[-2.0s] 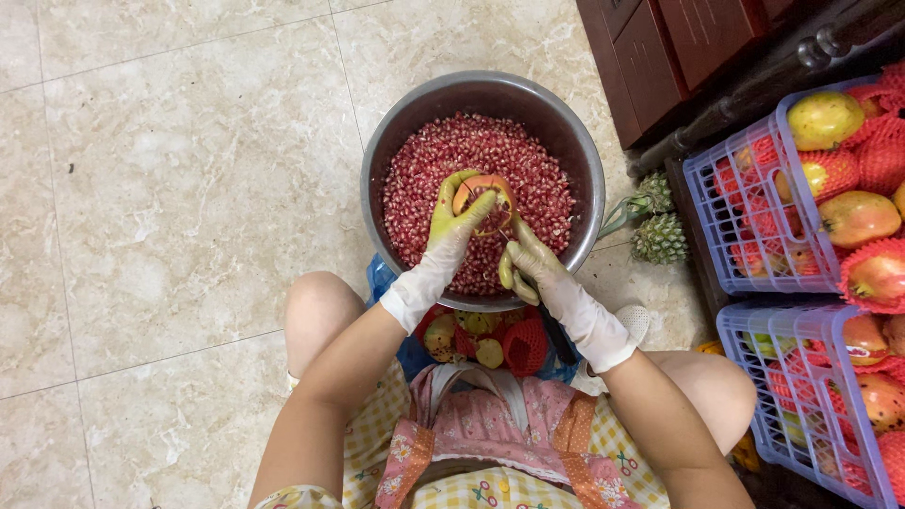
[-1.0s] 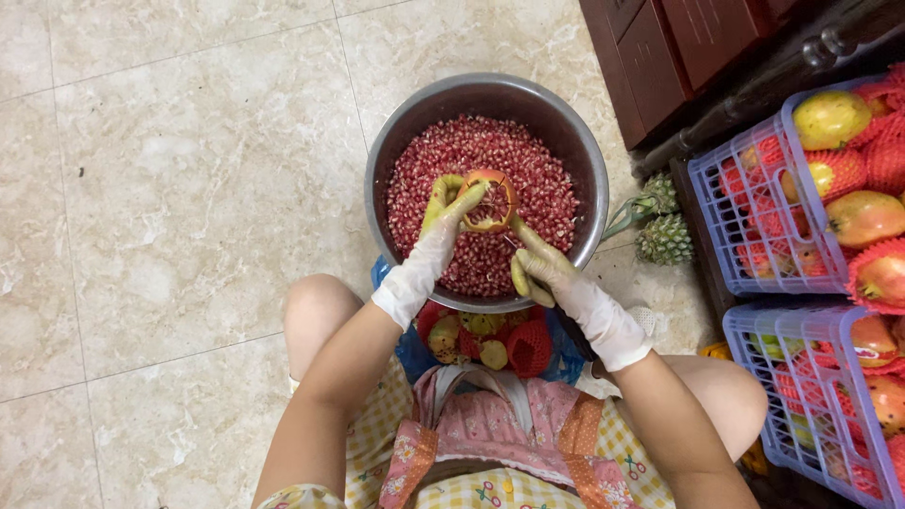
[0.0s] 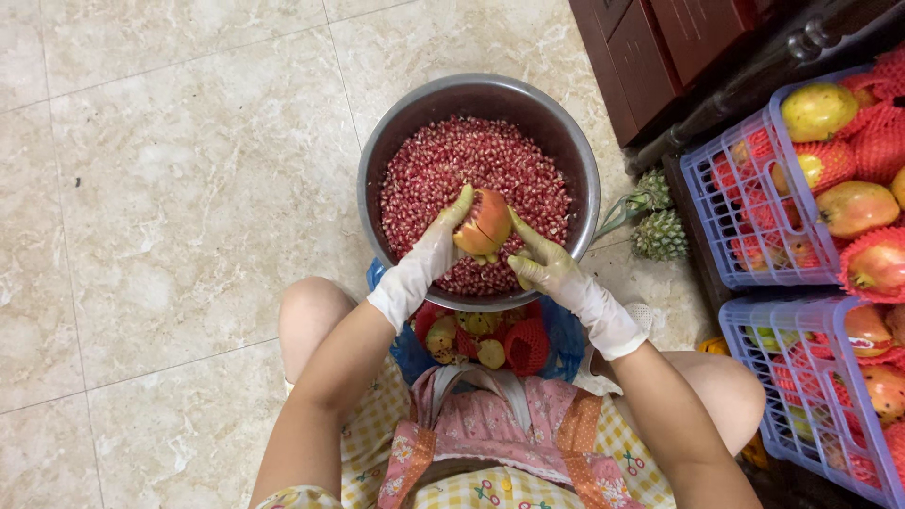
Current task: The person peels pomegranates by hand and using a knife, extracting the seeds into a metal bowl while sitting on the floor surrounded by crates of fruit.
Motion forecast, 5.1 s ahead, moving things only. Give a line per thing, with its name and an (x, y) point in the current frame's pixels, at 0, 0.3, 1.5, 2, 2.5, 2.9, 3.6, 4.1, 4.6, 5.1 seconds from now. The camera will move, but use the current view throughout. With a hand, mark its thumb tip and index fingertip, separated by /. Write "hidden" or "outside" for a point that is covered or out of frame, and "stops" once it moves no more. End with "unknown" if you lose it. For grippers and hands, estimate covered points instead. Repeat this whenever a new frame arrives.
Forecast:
red-yellow pomegranate: (482, 222) (483, 208) (478, 209) (496, 217) (490, 220) (503, 235) (481, 190) (477, 163) (479, 164) (495, 156)
black-handled knife: hidden hidden hidden (525, 300) (546, 305) (547, 298) (547, 290) (564, 165) (519, 193) (537, 176)
left hand: (464, 190)/(495, 214) (460, 180)/(478, 185) (460, 180)/(485, 196) (506, 216)/(486, 192) (466, 180)/(486, 196) (490, 200)/(500, 204) (451, 164)/(454, 168) (459, 192)/(476, 152) (462, 156)/(476, 166) (482, 162)/(495, 156)
right hand: (507, 262)/(507, 210) (508, 260)/(516, 209) (511, 252)/(514, 209) (524, 202)/(506, 229) (510, 214)/(495, 211) (531, 205)/(512, 225) (527, 202)/(527, 188) (581, 189)/(572, 169) (525, 221)/(529, 193) (523, 224)/(517, 224)

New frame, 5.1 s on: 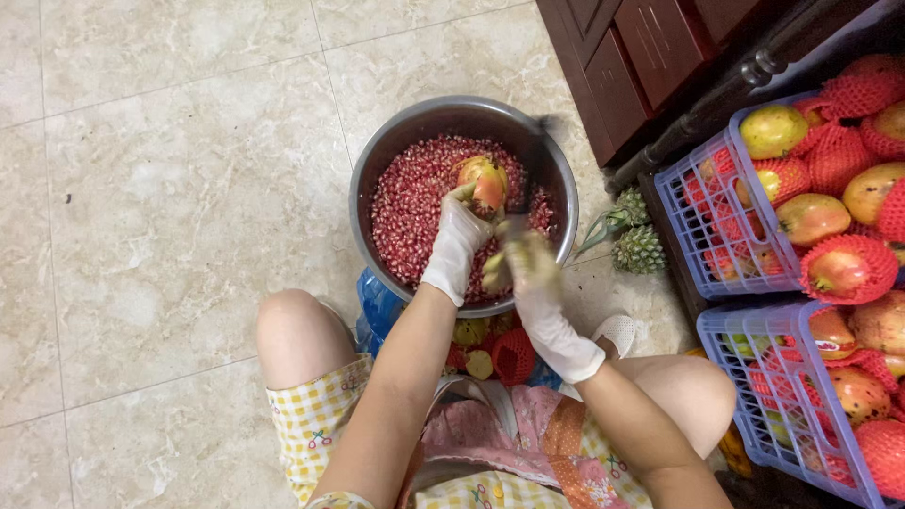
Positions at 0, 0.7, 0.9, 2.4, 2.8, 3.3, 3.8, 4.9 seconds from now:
black-handled knife: (520, 205) (504, 220) (502, 223) (515, 198) (502, 219) (537, 204) (548, 192) (535, 205)
right hand: (508, 251)/(502, 250) (511, 245)/(503, 253) (513, 248)/(503, 254) (518, 239)/(503, 242) (505, 250)/(492, 256) (513, 245)/(495, 248) (537, 234)/(518, 235) (511, 246)/(491, 248)

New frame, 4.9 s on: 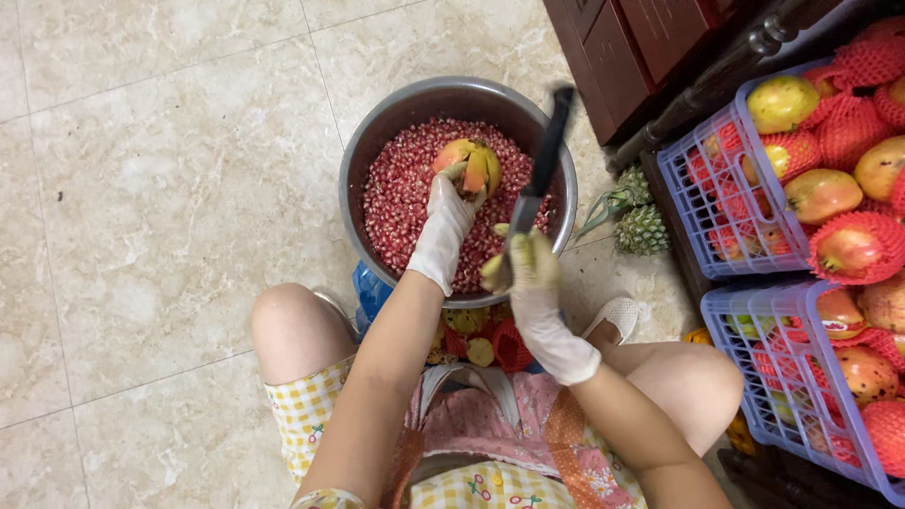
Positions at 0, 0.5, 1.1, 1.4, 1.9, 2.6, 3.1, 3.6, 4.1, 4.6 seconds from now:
black-handled knife: (533, 194) (516, 189) (540, 179) (531, 186) (497, 200) (527, 212) (512, 202) (508, 207) (514, 198) (504, 205)
left hand: (459, 168)/(462, 162) (468, 180)/(474, 176) (471, 164)/(469, 160) (448, 171)/(462, 158) (457, 165)/(471, 162) (454, 163)/(471, 157) (457, 168)/(476, 152) (464, 155)/(479, 153) (466, 153)/(475, 150) (453, 161)/(458, 151)
right hand: (509, 239)/(489, 241) (513, 234)/(500, 235) (523, 227)/(502, 226) (510, 234)/(495, 241) (516, 234)/(495, 238) (497, 252)/(484, 244) (508, 245)/(495, 239) (515, 241)/(500, 244) (524, 233)/(506, 238) (517, 234)/(501, 242)

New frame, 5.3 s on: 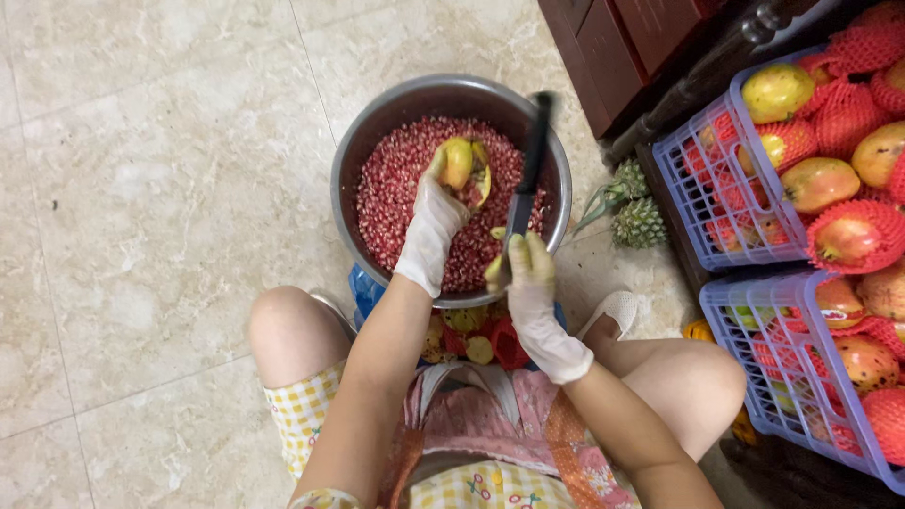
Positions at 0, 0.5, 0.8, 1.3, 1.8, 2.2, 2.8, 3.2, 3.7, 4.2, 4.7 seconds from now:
red-yellow pomegranate: (464, 167) (456, 160) (456, 160) (456, 160) (456, 160) (456, 160) (456, 160) (456, 160) (456, 160) (456, 160) (460, 144)
black-handled knife: (525, 194) (495, 208) (485, 215) (506, 197) (511, 197) (517, 197) (514, 200) (522, 198) (522, 203) (534, 279) (564, 217)
small pomegranate rind piece: hidden (468, 194) (460, 205) (475, 220) (479, 210) (480, 217) (477, 219) (477, 219) (474, 219) (495, 306) hidden
left hand: (441, 157)/(461, 156) (462, 177)/(467, 176) (460, 180)/(463, 181) (485, 216)/(482, 211) (480, 215)/(478, 202) (475, 210)/(476, 203) (482, 232)/(472, 216) (496, 239)/(478, 213) (483, 236)/(480, 209) (515, 167)/(466, 157) (464, 125)/(458, 124)
right hand: (510, 241)/(489, 247) (510, 242)/(494, 250) (497, 246)/(488, 247) (491, 222)/(495, 220) (488, 223)/(491, 210) (493, 225)/(492, 214) (498, 225)/(491, 221) (496, 229)/(494, 216) (487, 228)/(493, 211) (508, 312)/(502, 293) (570, 241)/(550, 248)

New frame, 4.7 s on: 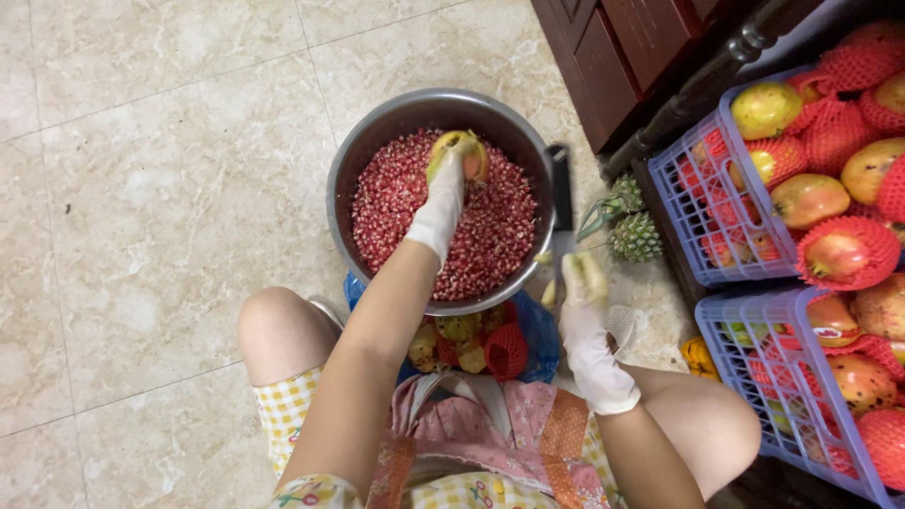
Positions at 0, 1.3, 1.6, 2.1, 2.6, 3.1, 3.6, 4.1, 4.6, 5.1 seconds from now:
red-yellow pomegranate: (461, 156) (479, 168) (481, 169) (473, 172) (481, 177) (445, 169) (444, 194) (437, 227) (454, 390) hidden
black-handled knife: (563, 230) (546, 201) (547, 205) (516, 210) (533, 213) (576, 216) (491, 231) (589, 277) (611, 272) (582, 290)
left hand: (468, 136)/(462, 134) (475, 168)/(482, 161) (471, 174)/(482, 163) (464, 202)/(457, 187) (502, 196)/(485, 152) (454, 189)/(451, 134) (445, 203)/(425, 146) (429, 202)/(463, 200) (478, 368)/(499, 348) (451, 266)/(448, 260)
right hand: (568, 255)/(548, 261) (531, 229)/(518, 228) (530, 233)/(513, 229) (523, 238)/(508, 238) (541, 234)/(522, 233) (553, 253)/(540, 235) (492, 255)/(475, 259) (522, 260)/(539, 258) (566, 241)/(564, 220) (560, 248)/(549, 207)

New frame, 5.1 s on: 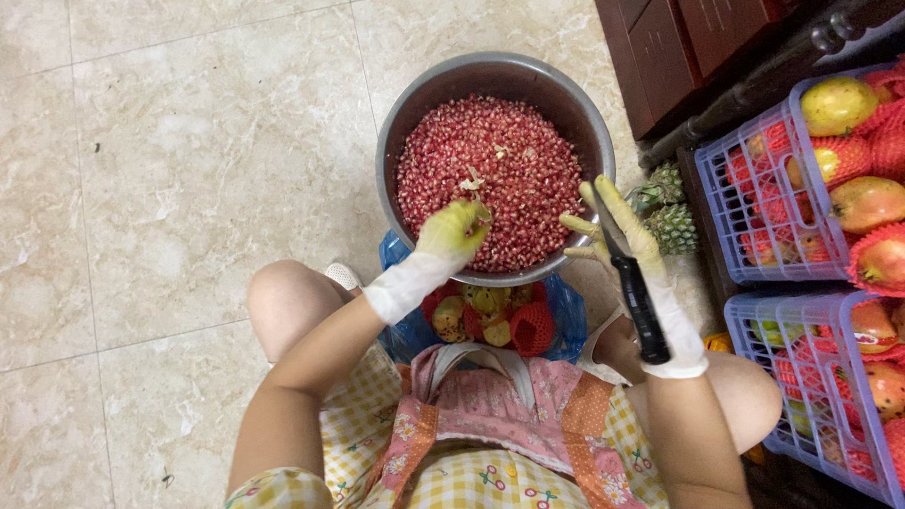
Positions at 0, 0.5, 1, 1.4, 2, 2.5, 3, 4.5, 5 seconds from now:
black-handled knife: (625, 264) (566, 227) (553, 235) (553, 234) (575, 237) (579, 232) (586, 239) (589, 243) (596, 243)
pale pith scrap: (478, 219) (510, 215) (520, 207) (520, 210) (460, 191) (465, 186) (483, 296) hidden hidden
pale pith scrap: (471, 184) (471, 184) (471, 184) (471, 184) (471, 184) (474, 169) (493, 297) hidden hidden
left hand: (487, 231)/(484, 225) (508, 217)/(497, 212) (520, 227)/(523, 207) (518, 230)/(523, 204) (465, 179)/(466, 164) (470, 173)/(473, 170) (490, 292)/(503, 291) (507, 140)/(508, 133) (515, 141)/(512, 136)
right hand: (609, 218)/(600, 178) (542, 234)/(558, 181) (521, 220)/(520, 215) (520, 220)/(519, 209) (557, 203)/(553, 177) (564, 196)/(559, 176) (569, 202)/(560, 186) (573, 207)/(561, 194) (580, 207)/(569, 196)

